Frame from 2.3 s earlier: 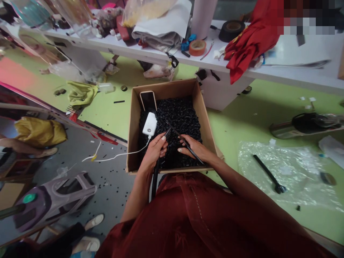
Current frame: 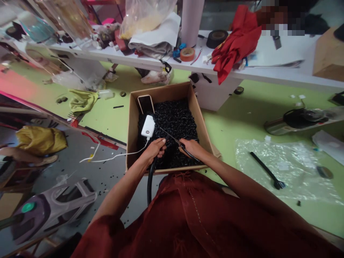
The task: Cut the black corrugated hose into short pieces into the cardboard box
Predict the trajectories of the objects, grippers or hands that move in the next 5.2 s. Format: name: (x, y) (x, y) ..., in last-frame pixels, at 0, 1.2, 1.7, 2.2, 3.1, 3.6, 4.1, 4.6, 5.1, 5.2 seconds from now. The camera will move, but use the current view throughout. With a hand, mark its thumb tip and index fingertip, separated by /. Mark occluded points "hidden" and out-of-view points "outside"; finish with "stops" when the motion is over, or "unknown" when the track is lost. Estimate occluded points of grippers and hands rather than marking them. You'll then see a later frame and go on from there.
large black-handled scissors: (180, 144) (181, 141) (180, 143) (181, 143) (180, 143) (183, 133) (180, 129) (179, 127) (183, 138) (184, 143)
black corrugated hose bundle: (152, 169) (157, 147) (160, 144) (164, 141) (163, 140) (154, 168) (163, 170) (163, 170) (151, 171) (151, 171)
left hand: (168, 139)/(168, 142) (163, 138)/(165, 144) (165, 139)/(167, 137) (167, 140)/(169, 138) (165, 140)/(167, 144) (166, 143)/(170, 141) (176, 148)/(166, 134) (169, 148)/(178, 149) (162, 142)/(166, 144) (163, 143)/(165, 146)
right hand: (180, 147)/(180, 147) (177, 146)/(175, 141) (176, 150)/(174, 143) (178, 148)/(177, 146) (180, 148)/(181, 147) (179, 141)/(181, 138) (172, 139)/(175, 133) (170, 137)/(171, 128) (178, 148)/(178, 138) (177, 151)/(178, 140)

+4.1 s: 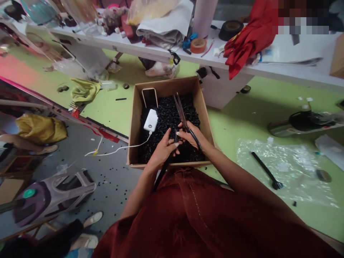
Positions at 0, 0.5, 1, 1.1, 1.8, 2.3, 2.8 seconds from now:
large black-handled scissors: (185, 124) (185, 122) (187, 133) (188, 138) (184, 140) (184, 139) (184, 142)
black corrugated hose bundle: (166, 164) (167, 164) (154, 164) (154, 164) (167, 136) (167, 136) (167, 139)
left hand: (180, 143)/(170, 129) (174, 142)/(182, 144) (166, 136)/(170, 138) (167, 136)/(169, 140) (169, 137)/(169, 143) (169, 138)/(169, 144) (168, 140)/(166, 142)
right hand: (177, 134)/(179, 128) (176, 131)/(177, 122) (181, 143)/(182, 133) (181, 146)/(182, 135) (180, 145)/(179, 139) (183, 144)/(183, 143) (186, 146)/(185, 147)

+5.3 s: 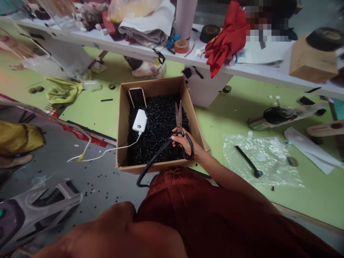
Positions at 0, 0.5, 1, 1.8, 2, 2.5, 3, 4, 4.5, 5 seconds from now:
large black-handled scissors: (180, 131) (180, 129) (180, 129) (180, 124) (175, 131) (173, 136) (172, 137) (174, 132) (177, 130) (173, 133)
black corrugated hose bundle: (152, 160) (153, 158) (167, 143) (155, 135) (150, 131) (153, 129) (155, 130) (158, 132) (141, 159) (153, 128)
right hand: (172, 137)/(174, 132) (171, 137)/(173, 131) (171, 136)/(173, 131) (173, 131)/(173, 126) (171, 139)/(172, 131) (169, 145)/(168, 133) (166, 142)/(166, 134) (173, 137)/(173, 138) (173, 135)/(173, 134) (169, 141)/(168, 134)

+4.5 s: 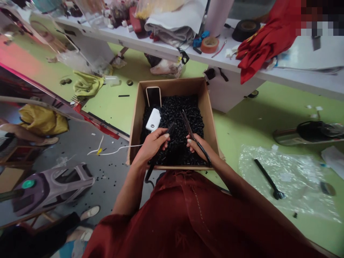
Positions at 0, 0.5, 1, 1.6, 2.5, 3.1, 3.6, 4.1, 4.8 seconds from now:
large black-handled scissors: (192, 135) (187, 139) (186, 141) (186, 141) (187, 141) (187, 142) (189, 138) (191, 138) (187, 144)
black corrugated hose bundle: (153, 162) (167, 131) (171, 130) (172, 131) (174, 133) (173, 134) (173, 133) (173, 135) (158, 156)
right hand: (187, 141)/(187, 139) (182, 147)/(182, 139) (180, 147)/(180, 139) (180, 147)/(180, 139) (188, 147)/(185, 146) (187, 147)/(185, 147) (187, 144)/(186, 143) (186, 144)/(187, 141) (183, 149)/(181, 144)

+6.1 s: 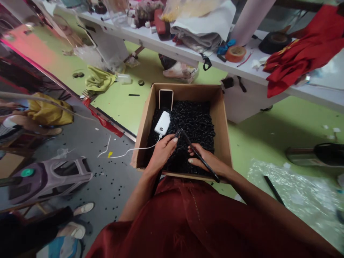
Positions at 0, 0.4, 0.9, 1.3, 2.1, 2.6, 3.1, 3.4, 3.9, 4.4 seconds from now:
large black-handled scissors: (193, 149) (194, 149) (193, 150) (193, 151) (193, 150) (194, 150) (194, 149) (198, 141) (202, 129) (199, 137)
black corrugated hose bundle: (174, 140) (179, 140) (181, 141) (181, 141) (181, 142) (181, 142) (180, 141) (168, 165) (183, 149) (179, 139)
left hand: (178, 139)/(179, 139) (181, 140)/(184, 143) (182, 142)/(184, 148) (183, 142)/(184, 148) (183, 143)/(182, 149) (183, 143)/(182, 150) (183, 144)/(185, 144) (183, 146)/(182, 132) (190, 150)/(188, 139) (180, 143)/(184, 140)
right hand: (189, 160)/(188, 147) (188, 156)/(185, 145) (192, 156)/(188, 152) (194, 157)/(190, 153) (196, 157)/(191, 153) (197, 156)/(192, 154) (194, 153)/(190, 150) (193, 148)/(192, 144) (190, 139)/(193, 130) (192, 145)/(193, 134)

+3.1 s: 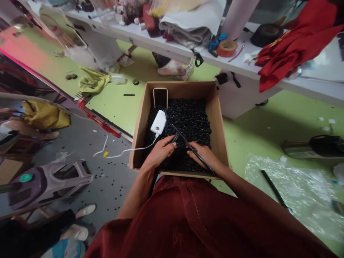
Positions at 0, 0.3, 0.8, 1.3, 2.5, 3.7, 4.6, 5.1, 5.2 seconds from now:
large black-handled scissors: (190, 147) (193, 139) (196, 127) (193, 135) (192, 146) (192, 148) (192, 148) (193, 147) (193, 145)
black corrugated hose bundle: (174, 140) (162, 165) (177, 148) (173, 138) (176, 138) (176, 139) (176, 139) stops
left hand: (177, 143)/(180, 143) (177, 145)/(176, 131) (184, 149)/(182, 137) (174, 143)/(178, 139) (174, 144)/(175, 136) stops
right hand: (190, 152)/(186, 148) (188, 146)/(187, 142) (184, 137)/(187, 128) (187, 144)/(187, 132) (189, 151)/(188, 149) (192, 153)/(189, 150) (192, 154)/(188, 152) (191, 152)/(189, 150) (191, 150)/(189, 148)

